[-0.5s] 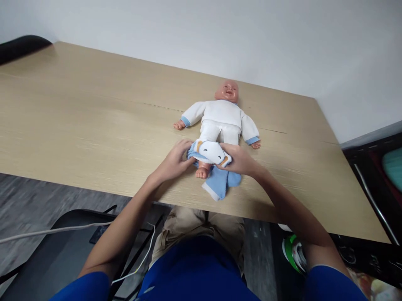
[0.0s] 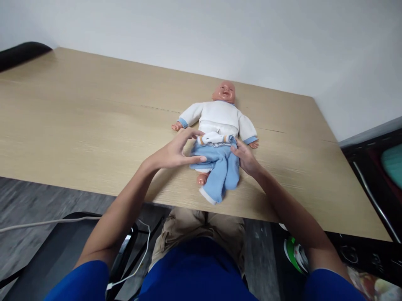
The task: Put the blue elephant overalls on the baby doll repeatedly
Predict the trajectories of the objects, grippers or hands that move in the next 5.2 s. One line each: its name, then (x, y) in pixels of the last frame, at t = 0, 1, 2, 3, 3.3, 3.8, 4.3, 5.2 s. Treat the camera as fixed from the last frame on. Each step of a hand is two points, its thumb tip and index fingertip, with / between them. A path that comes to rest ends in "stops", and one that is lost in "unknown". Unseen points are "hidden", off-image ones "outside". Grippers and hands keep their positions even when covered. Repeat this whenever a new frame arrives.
blue elephant overalls: (217, 161) (220, 165) (223, 160) (223, 167) (222, 173) (224, 176) (223, 169) (219, 159)
left hand: (206, 158)/(206, 139) (225, 161)/(233, 158) (221, 167)/(236, 159) (226, 163)/(230, 158) (219, 169)/(227, 157) (219, 174)/(230, 159) (223, 170)/(233, 153) (207, 158)/(205, 150)
right hand: (226, 148)/(221, 143) (233, 170)/(235, 170) (241, 178)/(228, 172) (227, 173)/(228, 163) (228, 181)/(229, 177) (231, 185)/(235, 177) (229, 178)/(234, 170) (240, 157)/(239, 155)

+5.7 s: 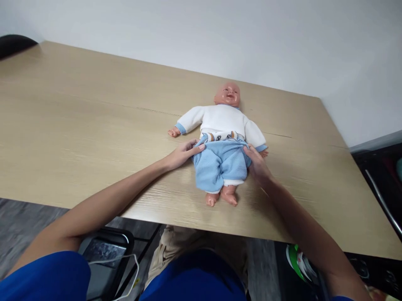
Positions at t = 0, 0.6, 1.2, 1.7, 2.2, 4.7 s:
baby doll in white top: (222, 135) (220, 142) (219, 142) (220, 142) (221, 142) (222, 146)
left hand: (207, 147)/(205, 149) (206, 122)/(201, 127) (207, 131)/(200, 133) (204, 125)/(197, 127) (201, 135)/(197, 133) (199, 130)/(194, 133)
right hand: (241, 147)/(238, 148) (239, 136)/(243, 140) (242, 139)/(238, 141) (243, 135)/(239, 135) (246, 137)/(237, 136) unknown

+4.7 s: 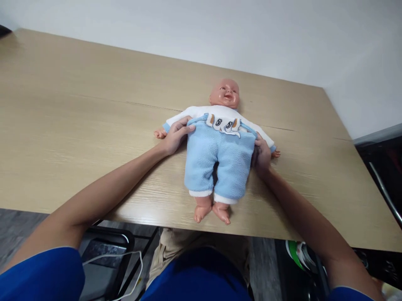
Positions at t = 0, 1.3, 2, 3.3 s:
left hand: (196, 125)/(191, 129) (197, 118)/(193, 127) (195, 113)/(194, 120) (181, 127)/(186, 125)

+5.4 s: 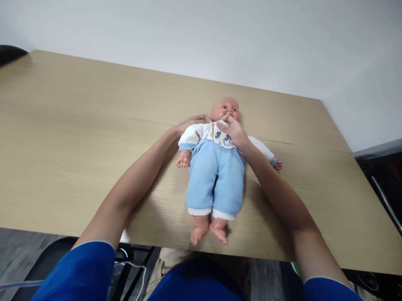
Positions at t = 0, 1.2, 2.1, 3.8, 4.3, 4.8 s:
left hand: (213, 124)/(208, 124) (211, 126)/(215, 121) (254, 148)/(254, 146) (239, 133)/(238, 130) (233, 131)/(237, 126) (232, 131)/(238, 125)
right hand: (216, 122)/(223, 125) (254, 155)/(260, 146) (248, 140)/(255, 126) unknown

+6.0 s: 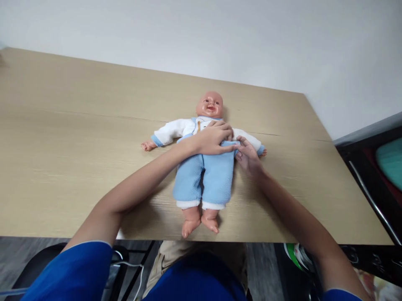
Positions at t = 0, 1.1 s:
left hand: (237, 146)/(229, 144) (238, 148)/(247, 130)
right hand: (235, 144)/(237, 141) (250, 152)/(261, 139)

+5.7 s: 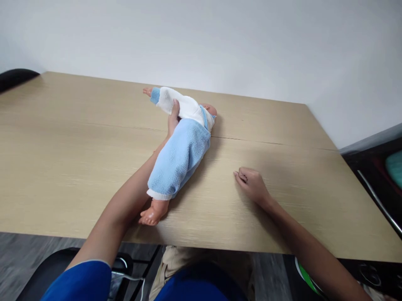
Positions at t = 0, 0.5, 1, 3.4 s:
baby doll in white top: hidden (197, 149) (205, 154) outside
blue elephant overalls: hidden (194, 162) (205, 168) outside
right hand: (236, 173)/(247, 181) (239, 177)/(248, 179) (238, 168)/(248, 172) outside

